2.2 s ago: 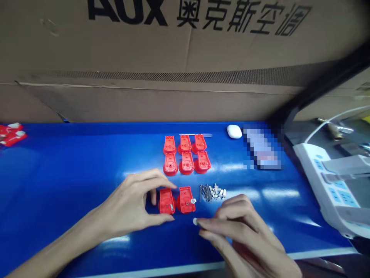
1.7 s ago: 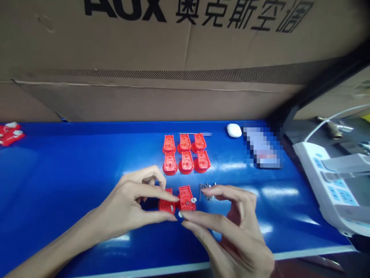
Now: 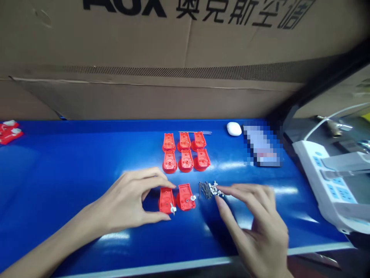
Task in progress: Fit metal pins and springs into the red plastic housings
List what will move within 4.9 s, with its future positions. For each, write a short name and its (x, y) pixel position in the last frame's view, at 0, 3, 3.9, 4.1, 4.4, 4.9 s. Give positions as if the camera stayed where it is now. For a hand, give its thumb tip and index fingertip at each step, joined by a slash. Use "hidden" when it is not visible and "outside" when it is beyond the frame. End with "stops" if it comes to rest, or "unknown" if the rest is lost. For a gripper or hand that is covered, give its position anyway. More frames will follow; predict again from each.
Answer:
metal pin with white cap: (173, 208) (173, 208) (173, 208) (182, 213) (179, 210) (177, 214)
left hand: (169, 213)/(175, 190) (169, 225)/(173, 187) (171, 210)/(175, 190) (171, 211)/(176, 190) (170, 210)/(175, 190) (168, 208)/(175, 189)
right hand: (222, 203)/(220, 192) (187, 229)/(181, 224) (188, 224)/(177, 212) (187, 229)/(178, 213) (187, 230)/(175, 212) (184, 228)/(173, 212)

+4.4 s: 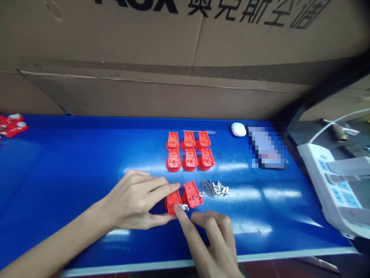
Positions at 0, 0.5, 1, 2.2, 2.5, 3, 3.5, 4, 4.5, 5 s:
red plastic housing: (173, 202) (173, 202) (174, 201) (172, 198) (171, 197) (172, 200) (161, 188) (154, 160) (154, 158) (155, 142)
red plastic housing: (193, 195) (193, 195) (193, 195) (193, 195) (193, 195) (193, 195) (188, 195) (169, 186) (168, 185) (156, 171)
metal pin with white cap: (184, 207) (181, 212) (183, 210) (177, 201) (177, 203) (178, 207) (165, 192) (157, 160) (157, 156) (157, 136)
small metal spring: hidden hidden hidden hidden hidden (172, 201) (159, 188) hidden hidden hidden
left hand: (174, 207)/(179, 188) (172, 206)/(179, 187) (172, 206)/(181, 186) (176, 202)/(182, 203) (177, 205)/(181, 205) (178, 213)/(184, 193) (162, 192)/(170, 179) (157, 167)/(158, 154) (159, 166)/(157, 145) (159, 151)/(156, 130)
right hand: (191, 228)/(179, 209) (187, 226)/(176, 210) (194, 230)/(178, 211) (201, 216)/(194, 207) (215, 209)/(209, 195) (204, 210)/(204, 185) (193, 208)/(191, 187) (168, 199)/(175, 181) (184, 206)/(169, 196) (164, 179)/(163, 186)

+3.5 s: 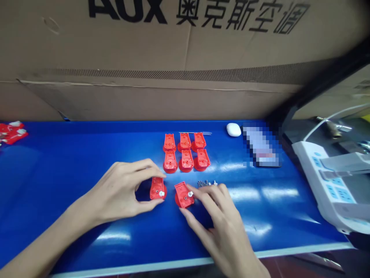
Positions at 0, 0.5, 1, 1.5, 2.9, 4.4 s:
red plastic housing: (158, 189) (150, 163) (151, 160) (152, 145) (155, 143) (154, 142)
red plastic housing: (184, 195) (165, 188) (164, 187) (153, 173) (153, 160) (153, 160)
metal pin with white cap: (161, 193) (153, 162) (154, 158) (154, 139) (158, 138) (156, 137)
left hand: (158, 194)/(166, 180) (154, 169)/(155, 156) (156, 168)/(154, 147) (156, 153)/(153, 133) (156, 151)/(153, 129) (125, 147)/(123, 136)
right hand: (189, 208)/(187, 187) (165, 200)/(171, 182) (180, 207)/(166, 197) (160, 181)/(160, 188) (158, 163)/(159, 173) (179, 167)/(178, 160)

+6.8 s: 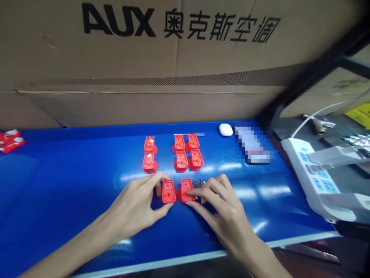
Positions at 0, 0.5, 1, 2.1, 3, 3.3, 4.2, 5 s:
left hand: (168, 201)/(169, 186) (168, 202)/(170, 185) (168, 205)/(171, 182) (167, 201)/(170, 183) (167, 202)/(171, 182) (167, 204)/(170, 180) (169, 208)/(170, 178) (170, 215)/(177, 216)
right hand: (193, 199)/(188, 194) (193, 200)/(189, 195) (203, 196)/(199, 180) (199, 199)/(195, 177) (199, 196)/(196, 188) (205, 193)/(200, 183) (207, 193)/(203, 179) (212, 199)/(205, 191)

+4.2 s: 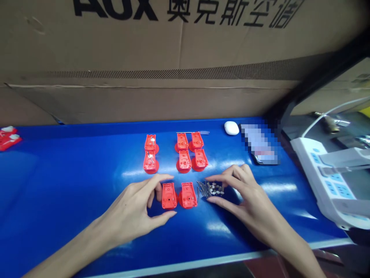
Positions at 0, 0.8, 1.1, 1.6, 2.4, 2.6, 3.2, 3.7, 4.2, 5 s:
thin metal pin: hidden hidden (197, 196) (199, 210) (215, 207) (208, 200) (200, 197) (195, 203) (195, 205) hidden
left hand: (171, 212)/(172, 179) (171, 222)/(180, 224) (171, 221)/(180, 224) (168, 218)/(178, 219) (180, 202)/(175, 204) (187, 209)/(186, 186) (185, 208)/(185, 187) (185, 210)/(185, 188) stops
right hand: (211, 196)/(207, 181) (217, 204)/(210, 196) (206, 202)/(200, 196) (205, 216)/(205, 212) (223, 212)/(219, 207) (213, 209)/(204, 197) (205, 202)/(202, 199) (205, 210)/(201, 208) (206, 210)/(197, 208) (201, 204)/(207, 219)

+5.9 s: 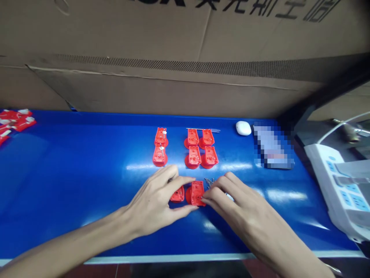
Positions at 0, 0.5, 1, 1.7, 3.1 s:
left hand: (195, 206)/(195, 183) (194, 205)/(194, 182) (193, 205)/(194, 182) (194, 207)/(195, 178) (185, 204)/(194, 206)
right hand: (213, 198)/(206, 204) (207, 197)/(211, 209) (206, 198)/(208, 206) (204, 199)/(210, 206) (210, 214)/(198, 205)

